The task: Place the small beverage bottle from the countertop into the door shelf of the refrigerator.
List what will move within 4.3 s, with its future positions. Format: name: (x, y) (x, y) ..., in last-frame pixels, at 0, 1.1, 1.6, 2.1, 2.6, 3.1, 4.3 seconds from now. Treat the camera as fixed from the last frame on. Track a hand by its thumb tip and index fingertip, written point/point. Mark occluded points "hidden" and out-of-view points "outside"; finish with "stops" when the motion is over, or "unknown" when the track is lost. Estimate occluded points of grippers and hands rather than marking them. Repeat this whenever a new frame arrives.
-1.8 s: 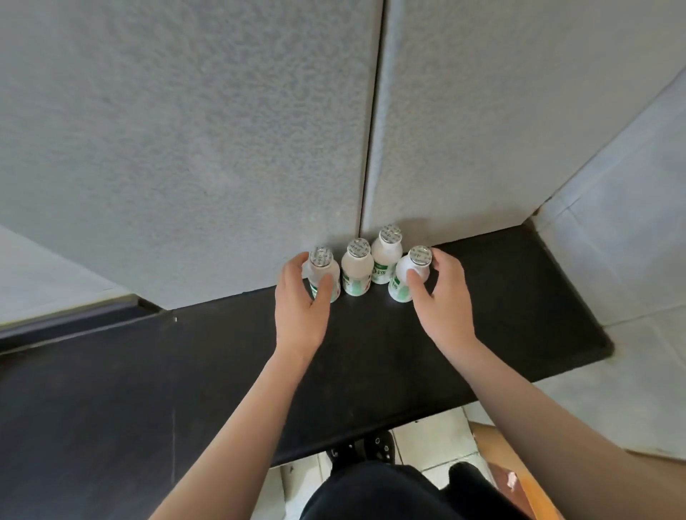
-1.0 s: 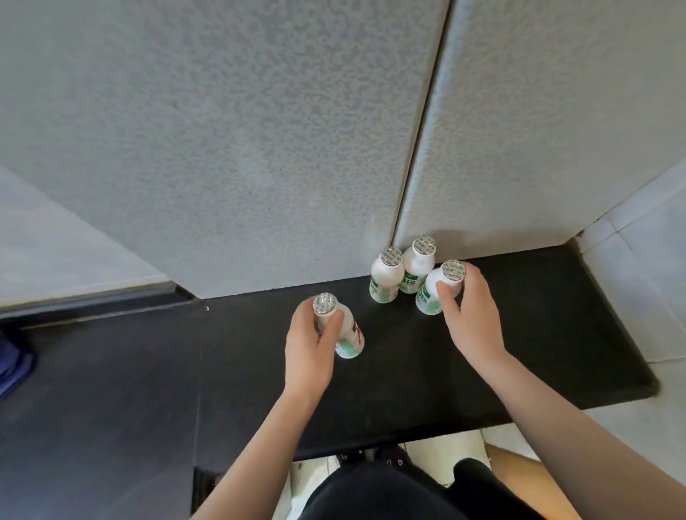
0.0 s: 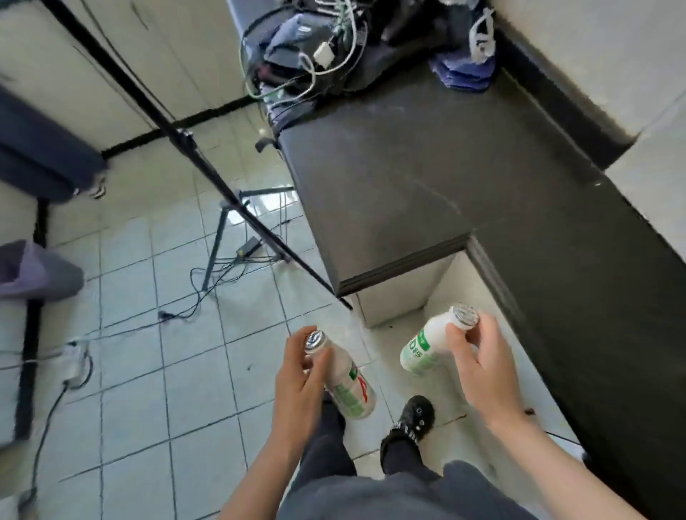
small white drink bottle: (341, 376) outside outside outside outside outside hidden
small white drink bottle: (435, 339) outside outside outside outside outside hidden
left hand: (325, 348)/(323, 333) outside outside outside outside outside outside
right hand: (450, 327)/(451, 323) outside outside outside outside outside (46, 462)/(74, 451)

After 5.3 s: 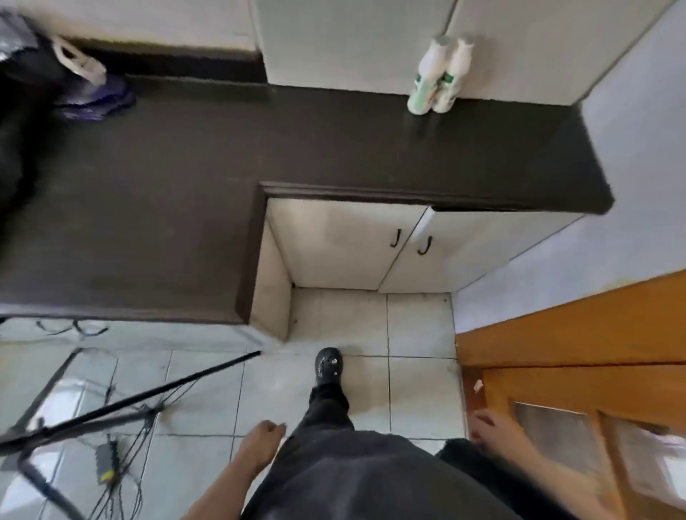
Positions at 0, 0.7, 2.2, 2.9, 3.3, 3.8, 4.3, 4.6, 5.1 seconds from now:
small white drink bottle: (427, 77) (427, 77) (427, 107) (314, 412) outside outside hidden hidden hidden
small white drink bottle: (452, 76) (452, 76) (465, 81) (339, 324) outside outside hidden hidden hidden
left hand: (283, 427)/(279, 447) (391, 229)/(391, 238) (424, 82)/(423, 53) (302, 418)/(268, 413) outside unknown
right hand: (470, 421)/(468, 421) (489, 242)/(483, 240) (474, 64)/(473, 58) (343, 322)/(318, 311) outside unknown

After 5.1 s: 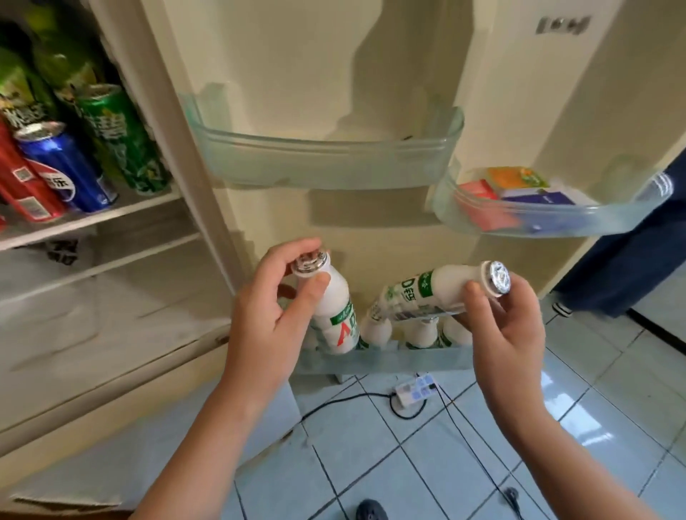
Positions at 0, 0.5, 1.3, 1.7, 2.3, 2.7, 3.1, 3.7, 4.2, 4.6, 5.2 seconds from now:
small white drink bottle: (327, 302) (361, 262) (359, 295) (357, 288) stops
small white drink bottle: (439, 292) (425, 266) (402, 297) (401, 299) (401, 293) stops
small white drink bottle: (310, 333) (310, 333) (310, 333) (310, 333) (310, 333) (310, 333) (310, 333) (306, 325) (296, 326) stops
left hand: (320, 272)/(321, 240) (365, 243)/(372, 219) (361, 294)/(372, 272) (351, 265)/(355, 250) (269, 225)/(205, 176) (261, 222)/(216, 179) (258, 219)/(222, 184) stops
right hand: (467, 285)/(473, 277) (425, 257)/(431, 246) (400, 298)/(396, 278) (402, 298)/(397, 279) (387, 283)/(385, 275) (326, 309)/(322, 292) (311, 321)/(295, 297) (290, 314)/(304, 293) (276, 317)/(290, 299) (273, 323)/(284, 291) (337, 318)/(326, 294)

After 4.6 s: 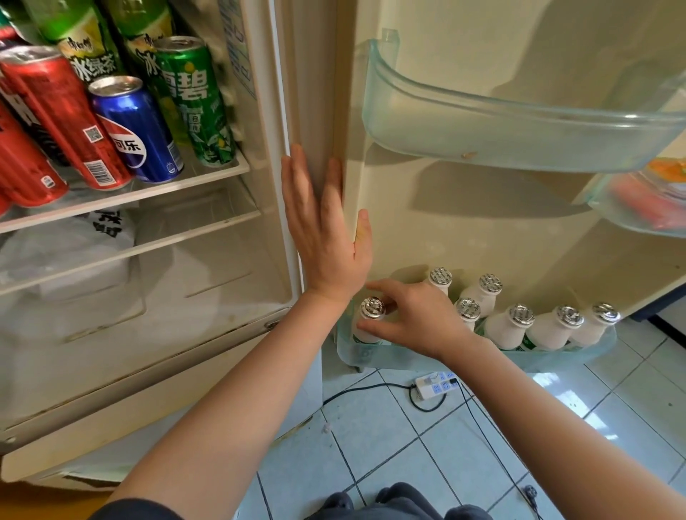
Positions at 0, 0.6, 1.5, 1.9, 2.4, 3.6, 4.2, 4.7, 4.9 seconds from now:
small white drink bottle: (437, 282) (437, 282) (437, 282) (437, 282) (437, 282) (437, 282) (437, 282) (415, 287) (384, 285)
small white drink bottle: (466, 313) hidden hidden hidden (455, 325) (446, 328) stops
right hand: (357, 317)/(362, 281) (421, 315)/(407, 288) (394, 311)/(402, 293) (393, 309)/(402, 289) (451, 298)/(449, 282) (441, 317)/(448, 297) (447, 293)/(452, 278) (411, 278)/(413, 261) (381, 279)/(380, 261)

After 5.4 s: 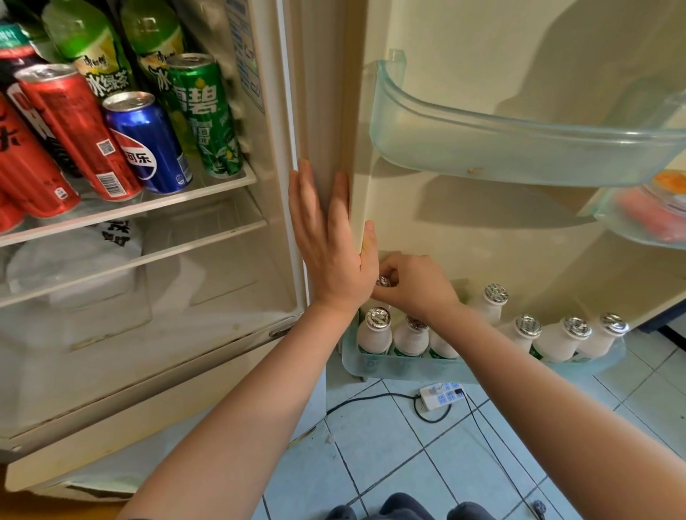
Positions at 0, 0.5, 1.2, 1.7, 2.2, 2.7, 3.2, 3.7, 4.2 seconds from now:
small white drink bottle: (489, 305) (489, 305) (489, 305) (486, 308) (455, 299) (412, 297) stops
small white drink bottle: (520, 333) (520, 333) (520, 333) (520, 333) (520, 333) (520, 333) (520, 333) (520, 333) (546, 339)
right hand: (364, 284)/(379, 277) (370, 277)/(390, 280) (370, 269)/(392, 280) (484, 286)/(498, 272) (451, 290)/(459, 279) (406, 292)/(411, 278) (407, 288)/(418, 293) (470, 265)/(465, 266) (511, 316)/(516, 299)

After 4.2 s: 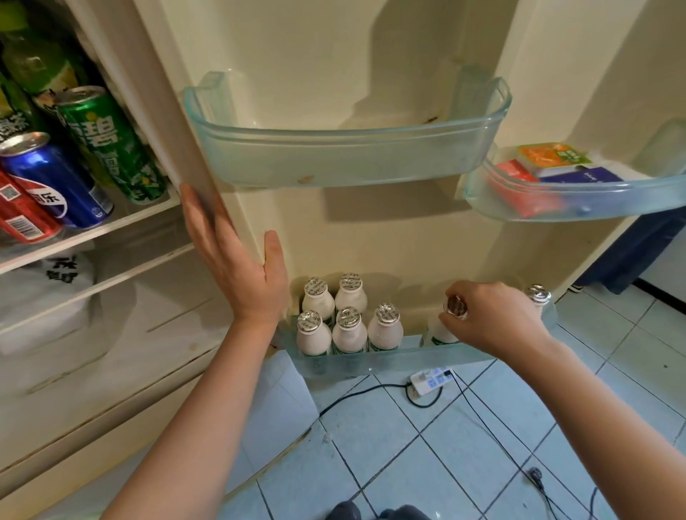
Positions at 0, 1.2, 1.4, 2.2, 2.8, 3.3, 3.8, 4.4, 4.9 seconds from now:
small white drink bottle: (497, 312) (497, 312) (497, 312) (478, 321) (403, 290) (383, 291) stops
small white drink bottle: (537, 298) (537, 298) (537, 298) (537, 298) (537, 298) (537, 298) (537, 298) (510, 320) (470, 311)
small white drink bottle: (447, 323) (424, 325) stops
right hand: (438, 300)/(444, 283) (409, 309)/(421, 303) (408, 316)/(419, 292) (487, 290)/(498, 298) (394, 274)/(391, 262) (378, 286)/(372, 267) (405, 266)/(400, 254) (519, 288)/(528, 278) (477, 291)/(470, 268)

